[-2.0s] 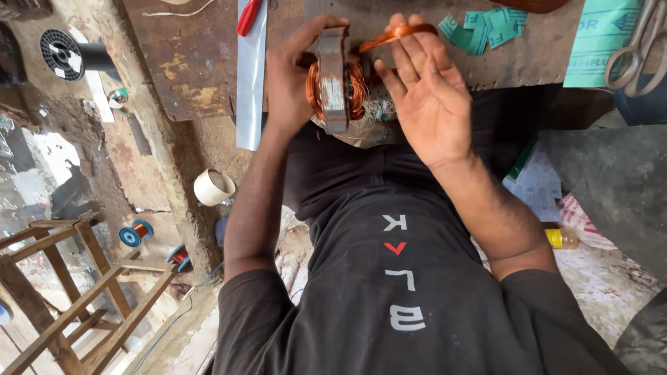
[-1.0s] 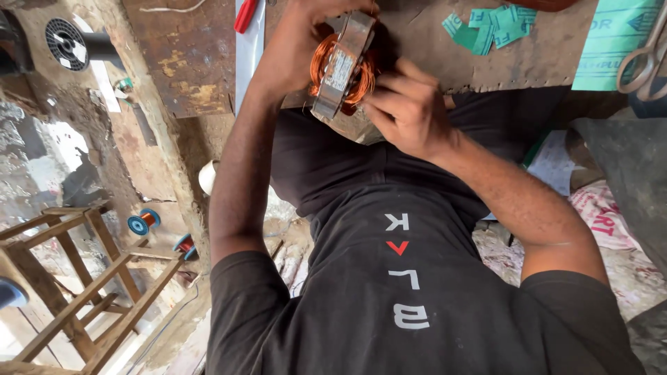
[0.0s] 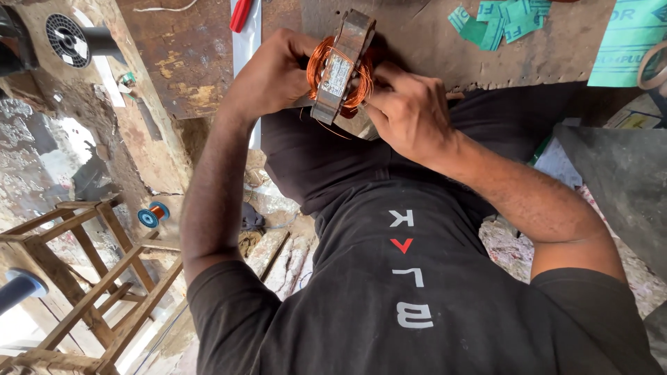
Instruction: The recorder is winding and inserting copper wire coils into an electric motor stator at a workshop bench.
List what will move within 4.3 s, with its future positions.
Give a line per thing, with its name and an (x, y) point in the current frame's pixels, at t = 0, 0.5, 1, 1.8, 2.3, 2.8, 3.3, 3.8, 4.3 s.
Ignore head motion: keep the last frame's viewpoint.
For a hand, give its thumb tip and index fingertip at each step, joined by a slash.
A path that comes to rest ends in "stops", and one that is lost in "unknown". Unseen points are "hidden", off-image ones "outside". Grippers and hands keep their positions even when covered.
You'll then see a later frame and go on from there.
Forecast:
motor stator with copper coils: (341, 69) (339, 72) (338, 72) (328, 77) (330, 75) (330, 77) (327, 80) (340, 71) (339, 71)
left hand: (339, 77)/(345, 69) (337, 85)/(335, 80) (331, 80)/(341, 69) (326, 84)/(335, 69) (320, 79)/(331, 63) (321, 81)/(320, 71) (321, 81)/(321, 74) (325, 74)/(329, 66) (327, 76)/(341, 34)
right hand: (368, 101)/(370, 97) (367, 99)/(374, 95) (362, 98)/(368, 86) (354, 98)/(364, 82) (356, 97)/(363, 81) (356, 95)/(365, 76) (354, 104)/(365, 78) (354, 98)/(366, 86) (371, 89)/(357, 92)

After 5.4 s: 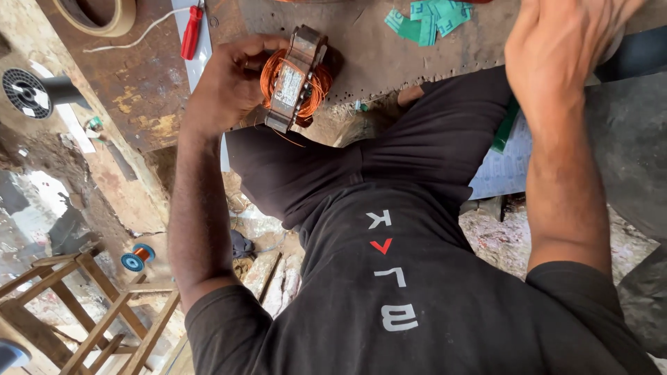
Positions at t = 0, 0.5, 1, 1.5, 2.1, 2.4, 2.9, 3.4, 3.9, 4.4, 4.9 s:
small pale insulation paper piece: hidden (448, 66) (374, 152) (369, 156) (331, 108) hidden hidden hidden hidden hidden hidden
left hand: (279, 87)/(287, 43) (277, 87)/(271, 51) (365, 156)/(359, 138) (363, 163)/(360, 156) (229, 120)/(225, 118) (228, 89)/(229, 87) (251, 61)/(253, 61) (286, 76)/(282, 56) (291, 88)/(285, 50) (287, 76)/(290, 53) (283, 84)/(287, 49)

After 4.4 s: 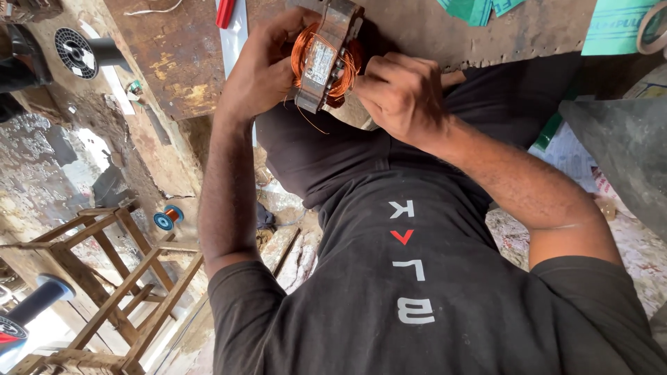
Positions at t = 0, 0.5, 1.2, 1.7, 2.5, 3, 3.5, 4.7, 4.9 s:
left hand: (323, 52)/(329, 27) (318, 61)/(326, 23) (325, 67)/(327, 21) (308, 52)/outside (304, 38)/outside (309, 41)/outside (310, 44)/outside (316, 34)/(311, 2) (313, 38)/outside
right hand: (356, 83)/(359, 86) (352, 81)/(355, 81) (366, 75)/(373, 56) (345, 47)/(358, 21) (355, 41)/(361, 28) (358, 39)/(359, 21) (376, 45)/(366, 36) (362, 29)/(359, 22) (382, 23)/(372, 5)

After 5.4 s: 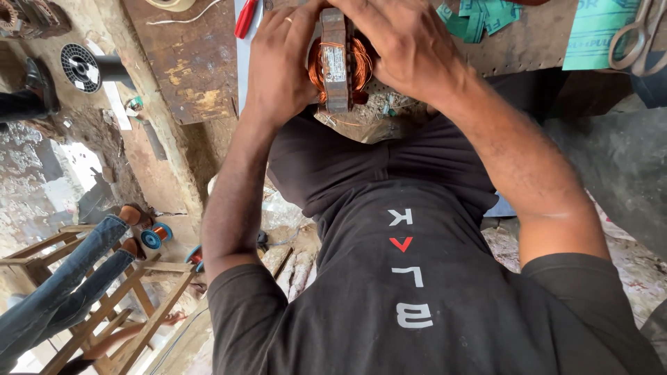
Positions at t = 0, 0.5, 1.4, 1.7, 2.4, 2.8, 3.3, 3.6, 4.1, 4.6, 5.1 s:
motor stator with copper coils: (337, 61) (334, 60) (331, 63) (330, 61) (334, 64) (335, 64) (333, 69) (333, 69) (330, 69) (326, 71) (333, 70)
left hand: (311, 55)/outside (309, 45)/(319, 42) (321, 46)/(330, 59) (324, 46)/(330, 61) (328, 63)/(333, 60) (330, 71)/(334, 64) (335, 69)/(326, 49) (332, 74)/(331, 57) (325, 69)/(327, 50) (311, 54)/(313, 49) (332, 51)/(338, 12)
right hand: (383, 26)/outside (381, 65)/(372, 35) (359, 69)/(364, 72) (362, 73)/(357, 76) (391, 67)/(378, 54) (371, 53)/(370, 50) (370, 55)/(370, 46) (372, 55)/(371, 47) (369, 52)/(366, 41) (356, 65)/(363, 45) (366, 66)/(369, 49)

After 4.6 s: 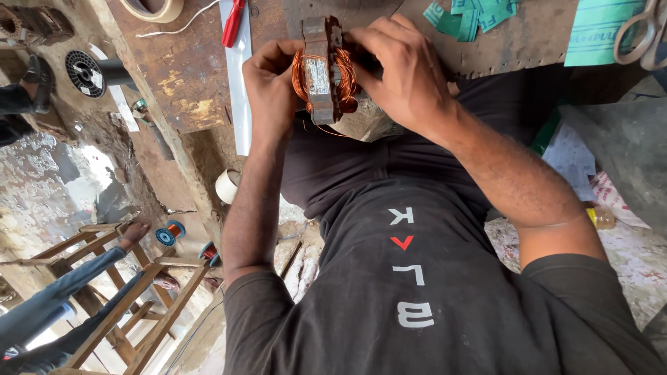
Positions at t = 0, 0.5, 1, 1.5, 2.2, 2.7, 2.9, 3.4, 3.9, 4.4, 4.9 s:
motor stator with copper coils: (321, 72) (327, 71) (331, 67) (333, 65) (332, 69) (330, 68) (332, 69) (331, 70) (325, 69) (324, 71) (333, 71)
left hand: (306, 55)/(307, 50) (324, 52)/(329, 12) (330, 47)/(324, 8) (317, 60)/(335, 62) (327, 69)/(332, 50) (323, 75)/(328, 55) (324, 76)/(327, 58) (321, 74)/(328, 61) (320, 68)/(322, 50) (312, 50)/(313, 47) (339, 63)/(332, 13)
right hand: (351, 65)/(356, 44) (362, 65)/(364, 48) (365, 56)/(361, 47) (393, 70)/(368, 50) (360, 62)/(364, 55) (365, 56)/(372, 50) (365, 56)/(368, 46) (363, 53)/(368, 45) (357, 70)/(362, 50) (354, 75)/(361, 47) (365, 71)/(369, 42)

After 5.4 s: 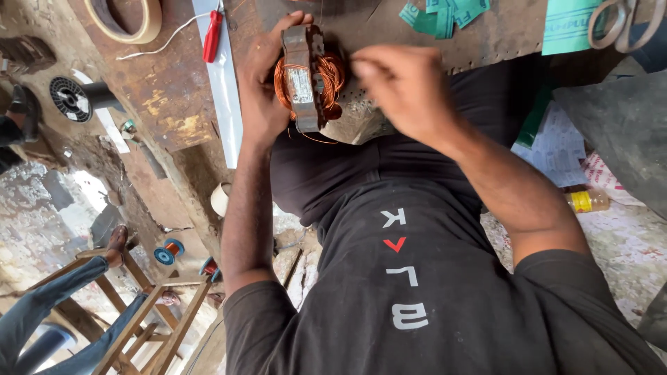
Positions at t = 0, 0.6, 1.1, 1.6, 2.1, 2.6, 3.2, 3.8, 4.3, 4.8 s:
small pale insulation paper piece: hidden hidden (496, 22) (463, 63) (406, 148) (387, 158) (335, 57) hidden hidden hidden
left hand: (314, 71)/(298, 16) (313, 67)/(296, 16) (307, 68)/(285, 24) (351, 173)/(344, 161) (392, 159)/(393, 137) (377, 159)/(377, 154) (314, 63)/(289, 15) (318, 63)/(303, 17) (308, 62)/(301, 21) (317, 65)/(304, 21)
right hand: (365, 62)/(359, 54) outside/(538, 19) (473, 64)/(500, 27) (463, 71)/(465, 67) (410, 151)/(416, 132) (392, 157)/(398, 147) (341, 67)/(345, 57) stops

